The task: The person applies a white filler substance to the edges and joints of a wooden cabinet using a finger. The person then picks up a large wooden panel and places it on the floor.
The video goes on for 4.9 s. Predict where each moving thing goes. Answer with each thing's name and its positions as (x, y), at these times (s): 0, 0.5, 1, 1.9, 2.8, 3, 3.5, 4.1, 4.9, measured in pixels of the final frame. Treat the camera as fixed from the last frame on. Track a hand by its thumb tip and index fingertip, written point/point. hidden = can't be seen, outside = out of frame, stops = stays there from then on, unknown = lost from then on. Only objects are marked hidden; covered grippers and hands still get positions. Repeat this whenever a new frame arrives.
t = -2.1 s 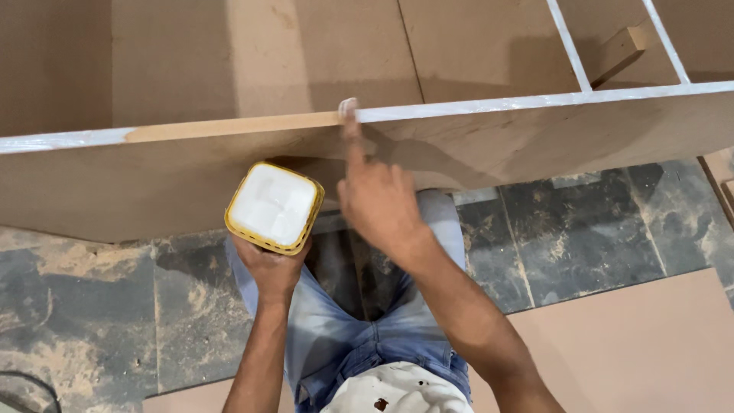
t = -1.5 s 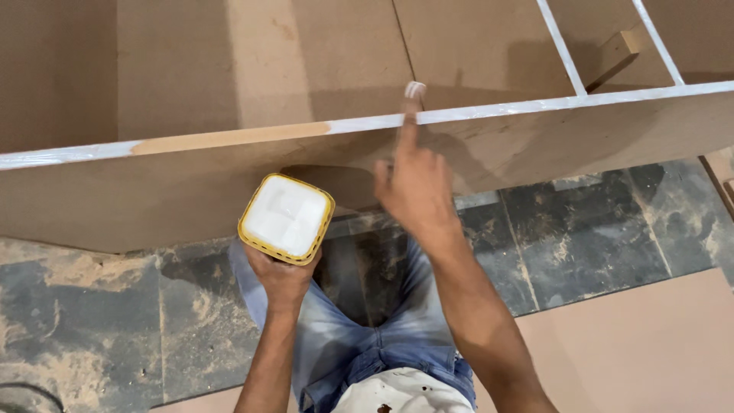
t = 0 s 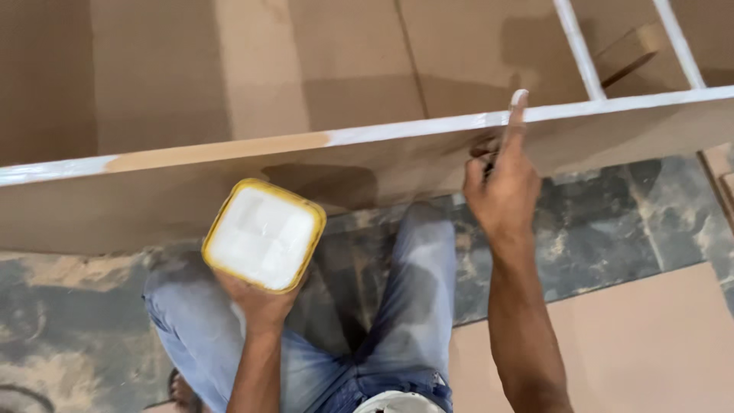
yellow tub of white filler: (264, 235) (127, 272) outside (50, 293) (212, 263) (212, 266) (221, 256) (233, 244) (236, 251)
left hand: (308, 249)/(256, 219) (161, 284)/(51, 254) (64, 277)/outside (119, 320)/outside (230, 296)/(192, 238) (230, 296)/(195, 240) (237, 289)/(208, 233) (248, 276)/(221, 224) (251, 282)/(228, 225)
right hand: (460, 167)/(497, 101) (183, 358)/(170, 276) (6, 410)/(41, 251) (234, 298)/(257, 200) (329, 195)/(320, 138) (302, 197)/(304, 145) (334, 194)/(346, 123) (293, 213)/(308, 145) (257, 220)/(258, 150)

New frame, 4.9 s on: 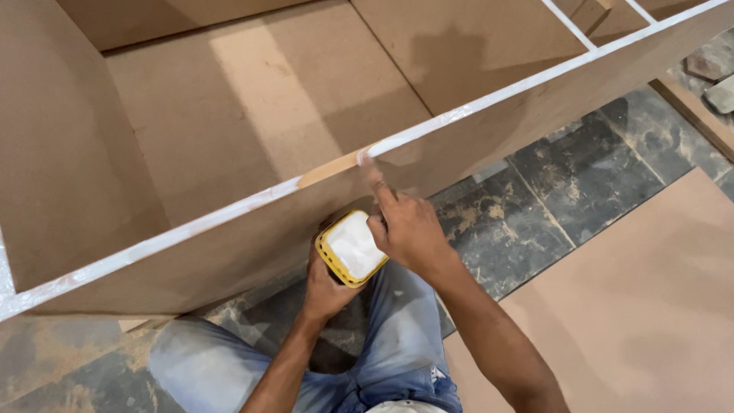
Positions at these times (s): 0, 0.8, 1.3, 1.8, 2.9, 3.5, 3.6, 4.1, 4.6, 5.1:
yellow tub of white filler: (352, 248) (333, 253) (338, 260) (336, 263) (350, 251) (343, 250) (343, 252) (316, 270) (320, 269) (332, 274)
left hand: (372, 270)/(340, 228) (362, 274)/(326, 233) (361, 279)/(322, 237) (362, 278)/(322, 236) (372, 276)/(330, 233) (365, 273)/(317, 238) (364, 271)/(315, 240) (348, 286)/(296, 254) (340, 293)/(302, 256) (354, 300)/(317, 258)
right hand: (382, 204)/(385, 142) (348, 218)/(348, 149) (334, 217)/(345, 141) (321, 216)/(314, 144) (414, 231)/(399, 189) (377, 337)/(361, 269) (370, 339)/(358, 273) (332, 240)/(331, 162) (362, 204)/(364, 133) (372, 233)/(339, 178)

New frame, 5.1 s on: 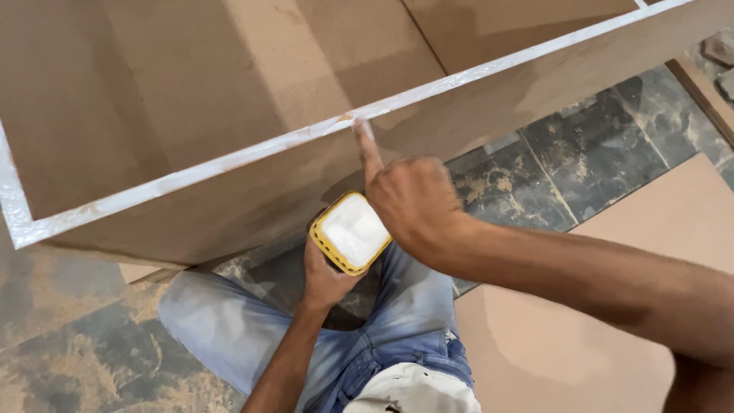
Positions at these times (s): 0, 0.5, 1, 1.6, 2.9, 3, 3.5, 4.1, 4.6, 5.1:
yellow tub of white filler: (350, 233) (329, 236) (330, 237) (341, 233) (303, 252) (300, 251) (320, 245) (309, 246) (301, 236) (337, 234)
left hand: (371, 260)/(335, 217) (351, 263)/(309, 225) (354, 259)/(314, 223) (361, 257)/(325, 220) (331, 268)/(283, 238) (327, 268)/(281, 239) (345, 264)/(299, 234) (334, 260)/(286, 231) (337, 257)/(296, 228) (362, 256)/(323, 220)
right hand: (401, 190)/(371, 129) (391, 165)/(399, 77) (404, 189)/(404, 113) (444, 156)/(474, 84) (366, 176)/(369, 110) (374, 167)/(398, 92) (379, 150)/(364, 90) (351, 157)/(364, 60) (290, 256)/(259, 187) (444, 137)/(476, 54)

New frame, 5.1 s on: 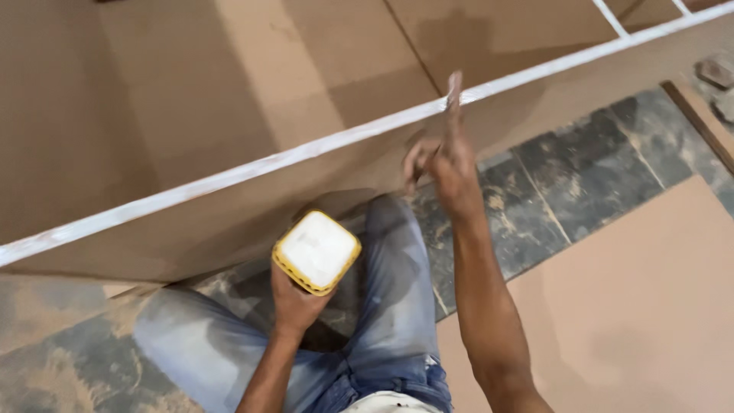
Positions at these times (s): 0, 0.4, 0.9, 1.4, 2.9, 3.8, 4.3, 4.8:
yellow tub of white filler: (317, 252) (331, 248) (341, 239) (332, 246) (317, 259) (334, 266) hidden hidden
left hand: (342, 275)/(303, 238) (351, 275)/(312, 235) (361, 268)/(326, 226) (354, 274)/(316, 236) (340, 284)/(299, 248) (366, 284)/(302, 237) unknown
right hand: (419, 160)/(451, 80) (448, 158)/(447, 141) (496, 138)/(525, 74) (514, 108)/(529, 83) (431, 155)/(445, 117) (443, 176)/(461, 132) outside (407, 234)/(294, 243)

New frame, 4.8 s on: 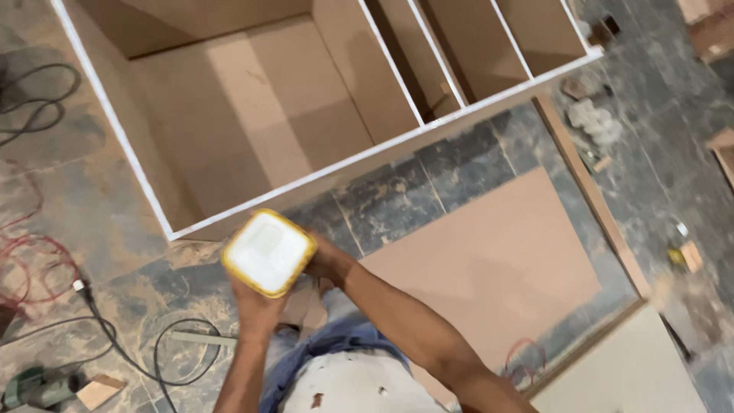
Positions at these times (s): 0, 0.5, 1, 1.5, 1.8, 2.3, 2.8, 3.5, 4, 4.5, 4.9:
yellow tub of white filler: (268, 252) (129, 354) outside outside outside outside outside outside outside (70, 240) (200, 285)
left hand: (298, 272)/(257, 239) (159, 364)/(92, 354) (43, 380)/outside outside outside outside outside/(16, 169) outside outside (51, 250)/(97, 217) (186, 306)/(217, 265)
right hand: (285, 233)/(270, 234) (165, 299)/(142, 304) (115, 332)/(116, 330) outside outside outside/(41, 68) (56, 210)/(83, 202) (58, 264)/(86, 249) (32, 283)/(84, 272) (98, 286)/(142, 274) (238, 313)/(263, 296)

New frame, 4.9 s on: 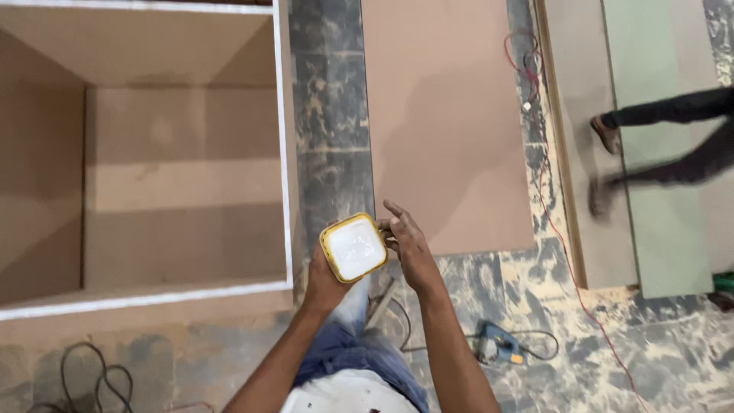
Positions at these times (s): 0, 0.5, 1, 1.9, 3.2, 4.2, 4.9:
yellow tub of white filler: (353, 247) (364, 44) outside outside outside hidden hidden
left hand: (367, 263)/(341, 228) (375, 47)/(366, 31) outside outside outside outside outside
right hand: (393, 216)/(384, 201) (391, 14)/(381, 20) outside outside outside outside outside

